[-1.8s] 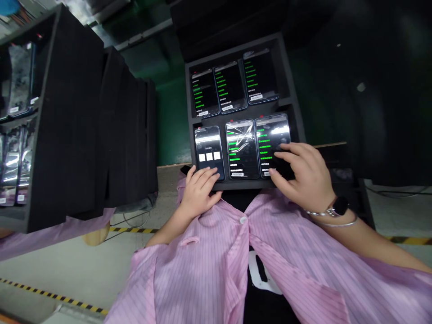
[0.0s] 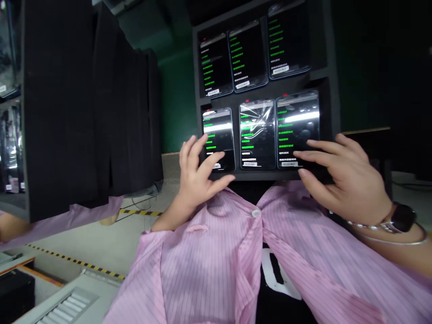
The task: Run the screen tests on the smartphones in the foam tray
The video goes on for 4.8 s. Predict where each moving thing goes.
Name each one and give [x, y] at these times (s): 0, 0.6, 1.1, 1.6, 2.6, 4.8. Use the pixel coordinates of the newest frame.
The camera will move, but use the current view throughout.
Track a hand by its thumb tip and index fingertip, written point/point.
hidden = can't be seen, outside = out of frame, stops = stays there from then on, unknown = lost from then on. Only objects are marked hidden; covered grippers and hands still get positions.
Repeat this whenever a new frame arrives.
left hand: [234, 176]/[223, 153] [214, 168]/[212, 155] [215, 170]/[214, 159] [210, 162]/[210, 148] [209, 95]/[198, 81] [240, 108]/[236, 87]
right hand: [298, 169]/[296, 158] [297, 78]/[299, 48] [282, 74]/[286, 54] [286, 65]/[282, 53] [285, 53]/[274, 48] unknown

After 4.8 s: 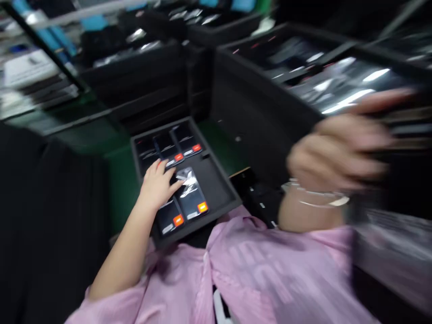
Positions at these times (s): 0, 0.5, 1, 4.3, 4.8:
blue smartphone: hidden [217, 172] [209, 178] [213, 187] [213, 187]
blue smartphone: [167, 212] [167, 202] [167, 190] [164, 208] [164, 208]
blue smartphone: [168, 148] [168, 148] [168, 148] [173, 156] [141, 158]

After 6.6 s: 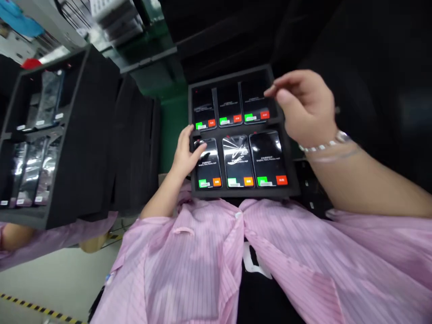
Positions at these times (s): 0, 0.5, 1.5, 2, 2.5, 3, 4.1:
left hand: [204, 147]/[194, 128] [203, 190]/[204, 185] [204, 130]/[200, 126] [190, 177]/[192, 166] [198, 181]/[197, 166] [220, 186]/[209, 167] [219, 182]/[207, 162]
right hand: [279, 98]/[272, 87] [242, 197]/[228, 189] [229, 128]/[221, 124] [285, 167]/[288, 152] [299, 159]/[297, 146] [247, 177]/[251, 166] [246, 189]/[246, 164]

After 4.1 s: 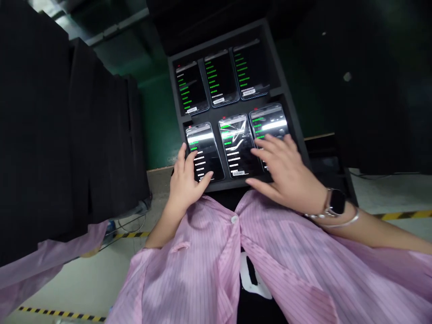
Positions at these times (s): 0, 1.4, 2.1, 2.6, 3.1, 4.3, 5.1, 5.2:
black foam tray: [231, 109] [231, 109] [231, 109] [234, 113] [239, 103] [233, 114] stops
blue smartphone: [271, 133] [271, 133] [271, 133] [273, 141] [292, 129] [274, 138] stops
left hand: [214, 173]/[198, 151] [198, 161]/[185, 134] [207, 176]/[196, 158] [207, 184]/[189, 159] [200, 193]/[176, 159] [243, 197]/[238, 171] [209, 187]/[198, 166] [208, 186]/[200, 167]
right hand: [246, 178]/[245, 149] [333, 122]/[316, 90] [254, 172]/[240, 162] [284, 155]/[299, 126] [322, 146]/[318, 117] [302, 174]/[293, 168] [256, 173]/[248, 168] [259, 172]/[252, 163]

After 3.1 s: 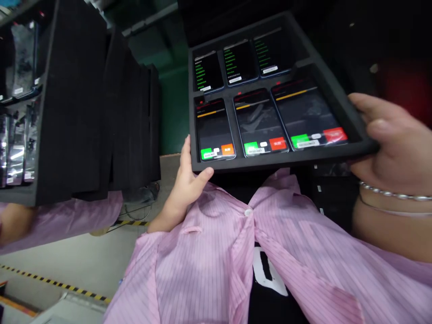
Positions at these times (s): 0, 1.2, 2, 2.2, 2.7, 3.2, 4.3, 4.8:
black foam tray: [255, 86] [248, 100] [248, 100] [248, 100] [249, 100] [255, 82] [250, 94] [244, 100]
blue smartphone: [308, 112] [288, 125] [288, 125] [288, 125] [287, 128] [315, 109] [300, 134] [295, 135]
blue smartphone: [215, 129] [217, 139] [217, 139] [217, 139] [217, 141] [210, 139] [213, 145] [209, 146]
blue smartphone: [273, 52] [270, 61] [270, 61] [270, 61] [269, 61] [281, 29] [276, 53] [262, 68]
blue smartphone: [240, 62] [239, 70] [239, 70] [239, 70] [238, 70] [239, 55] [240, 57] [231, 75]
left hand: [210, 170]/[190, 138] [250, 181]/[248, 156] [217, 170]/[209, 151] [217, 170]/[210, 152] [198, 154]/[197, 142] [194, 150]/[198, 145] [195, 183]/[184, 142] [182, 169]/[182, 139]
right hand: [339, 133]/[338, 103] [314, 156]/[305, 150] [266, 157]/[258, 152] [270, 156]/[263, 148] [308, 137]/[318, 115] unknown

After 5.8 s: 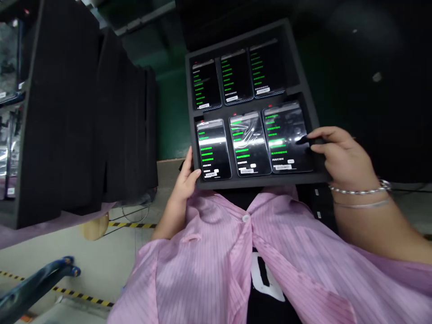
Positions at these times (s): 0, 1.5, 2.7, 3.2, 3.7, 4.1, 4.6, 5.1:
blue smartphone: [288, 137] [276, 140] stops
left hand: [199, 168]/[191, 145] [199, 97]/[194, 86] [200, 67]/[196, 60] [211, 37]/[205, 55] [200, 23]/[202, 44] [202, 88]/[189, 72] [194, 97]/[194, 83] [190, 97]/[199, 93]
right hand: [309, 147]/[306, 136] [247, 78]/[234, 69] [268, 32]/[258, 31] [238, 28]/[244, 32] [230, 10]/[224, 22] [272, 56]/[261, 57] [259, 78]/[249, 72] [252, 83]/[246, 64]

